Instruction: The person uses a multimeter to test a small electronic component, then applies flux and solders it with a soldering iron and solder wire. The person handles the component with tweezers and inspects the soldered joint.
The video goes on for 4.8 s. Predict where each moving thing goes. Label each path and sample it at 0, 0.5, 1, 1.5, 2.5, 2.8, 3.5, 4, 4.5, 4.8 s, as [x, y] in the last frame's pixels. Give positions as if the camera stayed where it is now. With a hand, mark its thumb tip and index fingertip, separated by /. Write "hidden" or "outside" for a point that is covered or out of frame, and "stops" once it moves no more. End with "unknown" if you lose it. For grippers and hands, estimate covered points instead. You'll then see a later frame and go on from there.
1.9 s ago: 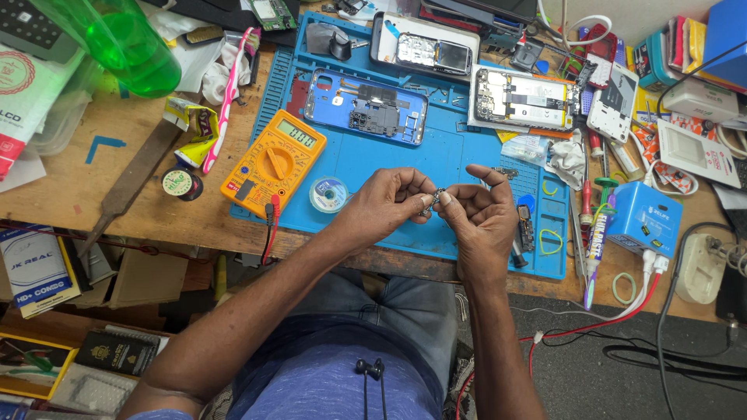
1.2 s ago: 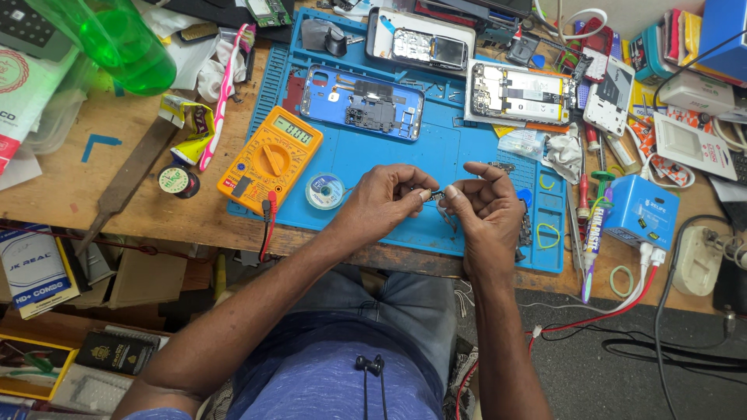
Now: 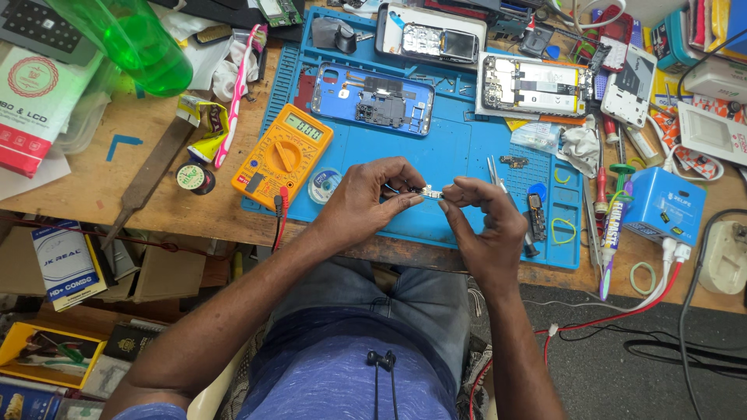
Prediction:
small circuit board: [427, 192] [422, 192] [397, 176] hidden hidden hidden [402, 163] [402, 163] [403, 171] [401, 170]
left hand: [419, 200]/[419, 188] [419, 198]/[420, 190] [394, 183]/[392, 174] [419, 187]/[433, 184] [403, 191]/[423, 185] [398, 195]/[424, 186] [409, 231]/[427, 218] [452, 290]/[475, 278] [395, 181]/[403, 155] [394, 181]/[400, 152]
right hand: [444, 204]/[459, 181] [435, 206]/[443, 188] [436, 187]/[444, 162] [513, 205]/[523, 185] [520, 216]/[518, 194] [506, 214]/[510, 195] [517, 211]/[518, 190] [538, 232]/[535, 216] [523, 238]/[524, 231] [518, 239]/[522, 231]

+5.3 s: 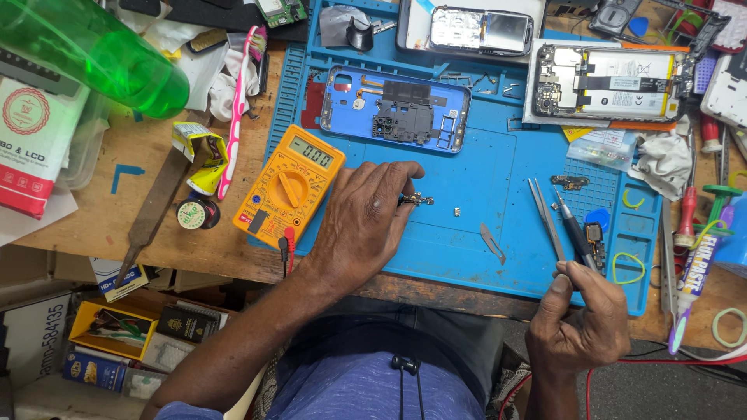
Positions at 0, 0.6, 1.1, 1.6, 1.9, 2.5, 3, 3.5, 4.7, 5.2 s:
small circuit board: [416, 199] [417, 198] [421, 212] [451, 207] [451, 206] [450, 204] [453, 199] [455, 199] [461, 202] [455, 199]
tiny silver connector: [458, 211] [458, 211] [466, 209] [476, 206] [461, 201] [454, 198] hidden hidden hidden hidden
left hand: [410, 209]/[419, 173] [414, 208]/[419, 172] [414, 211]/[429, 182] [454, 230]/[455, 200] [452, 230]/[451, 202] [453, 229]/[449, 204] [454, 228]/[446, 198] [452, 228]/[444, 201] [455, 239]/[449, 206] [446, 232]/[451, 201]
right hand: [566, 274]/[572, 268] [558, 267]/[565, 263] [458, 223]/[469, 216] [487, 215]/[480, 208] [467, 212]/[463, 203] [459, 209]/[457, 203] [466, 210]/[458, 204] [463, 208]/[457, 203] [466, 211]/[461, 205] [496, 215]/[490, 206]

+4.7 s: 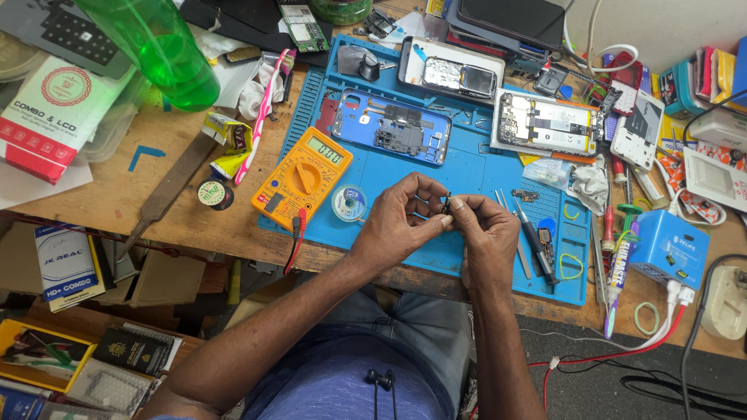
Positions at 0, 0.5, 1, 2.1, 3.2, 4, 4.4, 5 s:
small circuit board: [447, 205] [442, 203] [431, 210] stops
flux syringe with green plunger: [622, 255] [622, 255] [622, 255] [622, 255] [622, 255] [649, 220] [594, 240] [576, 242]
left hand: [450, 220]/[444, 197] [444, 215]/[445, 195] [429, 214]/[435, 204] [251, 199]/[238, 165] [410, 255]/[413, 232] [464, 255]/[474, 228] [625, 172]/[624, 188] [590, 192]/[597, 170]
right hand: [456, 203]/[450, 201] [478, 205]/[472, 200] [508, 237]/[511, 229] [473, 229]/[476, 214] [669, 285]/[683, 276] [688, 244]/[689, 220] [626, 265]/[618, 234] [621, 266]/[653, 219]

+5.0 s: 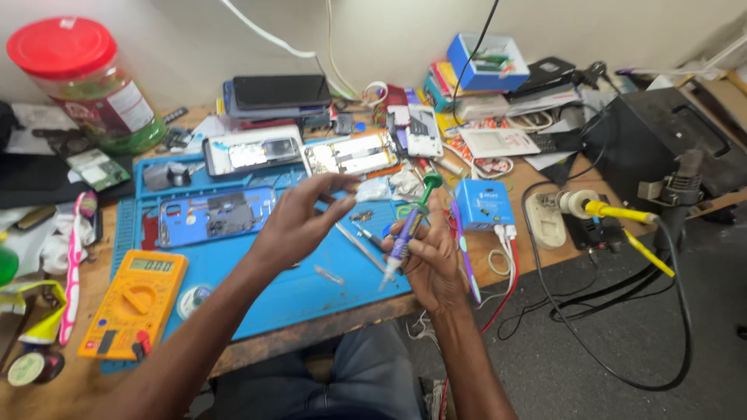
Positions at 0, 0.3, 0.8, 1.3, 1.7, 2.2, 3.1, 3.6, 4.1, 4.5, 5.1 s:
small circuit board: [291, 266] [291, 266] [276, 263] stops
flux syringe with green plunger: [407, 232] [389, 231] [355, 239] [353, 241] [351, 242] [350, 242] [352, 242] [339, 250] [339, 252] [344, 247] [345, 245]
left hand: [353, 200]/[356, 181] [263, 264]/[262, 247] [256, 272]/[251, 261] [259, 273]/[253, 262] stops
right hand: [414, 239]/[433, 191] [366, 247]/[414, 189] [314, 253]/[368, 221] [310, 256]/[356, 223] [310, 258]/[352, 223] [309, 258]/[350, 224] [310, 260]/[352, 230] [296, 267]/[327, 236] [295, 269]/[325, 239] [300, 265]/[334, 235] [303, 261]/[341, 229]

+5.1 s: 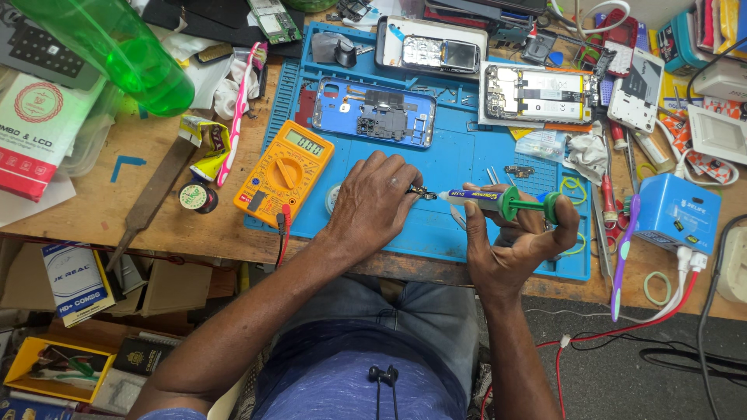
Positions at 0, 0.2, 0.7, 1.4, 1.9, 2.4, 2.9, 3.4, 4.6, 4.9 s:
flux syringe with green plunger: [497, 201] [497, 201] [497, 201] [498, 201] [500, 201] [522, 201] [534, 198] [536, 198] [507, 201] [502, 199]
left hand: [416, 201]/[416, 185] [416, 201]/[416, 185] [417, 199]/[416, 185] [416, 200]/[417, 185] [417, 200]/[416, 185] [414, 197]/[414, 187] [397, 204]/[427, 193] [402, 205]/[429, 195] [416, 199]/[421, 183] [416, 200]/[422, 183]
right hand: [471, 206]/[558, 196] [470, 206]/[557, 196] [470, 206]/[556, 199] [472, 205]/[559, 199] [472, 205]/[560, 200] [493, 200]/[596, 205] [507, 198]/[614, 208] [508, 197]/[616, 206] [478, 203]/[566, 200] [472, 203]/[560, 197]

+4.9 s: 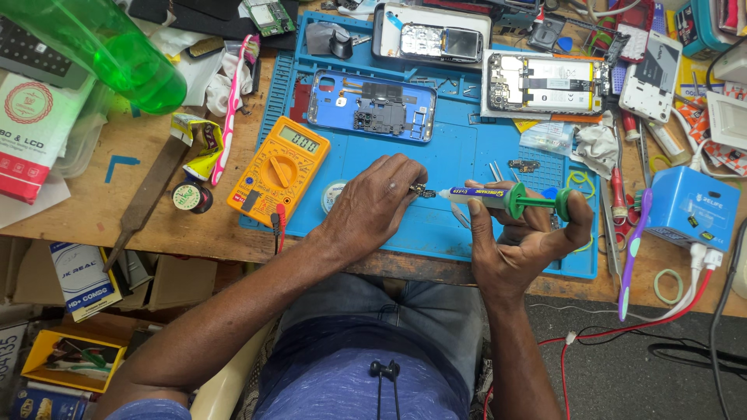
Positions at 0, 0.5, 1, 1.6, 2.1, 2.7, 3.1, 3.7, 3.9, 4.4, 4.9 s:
small circuit board: [421, 191] [421, 189] [418, 190] [443, 181] [451, 185] stops
flux syringe with green plunger: [504, 198] [513, 197] [600, 192] [649, 207] stops
yellow-handled soldering iron: hidden hidden outside outside outside outside outside outside [746, 396] [720, 375] [735, 395]
opened white phone with exposed battery: [544, 84] [544, 84] [544, 84] [544, 84] [544, 84] [544, 84] [544, 84] [597, 60] [639, 26] [598, 114] [584, 109]
left hand: [414, 198]/[420, 181] [415, 197]/[420, 180] [414, 198]/[416, 180] [435, 193]/[440, 174] [427, 185]/[436, 162] [487, 97]/[492, 87] [549, 96]/[584, 36] [567, 97]/[619, 20] [618, 56]/outside [577, 141]/[635, 86] [568, 53]/[588, 62]
right hand: [474, 202]/[566, 197] [485, 196]/[585, 198] [584, 194]/[662, 144] outside unknown

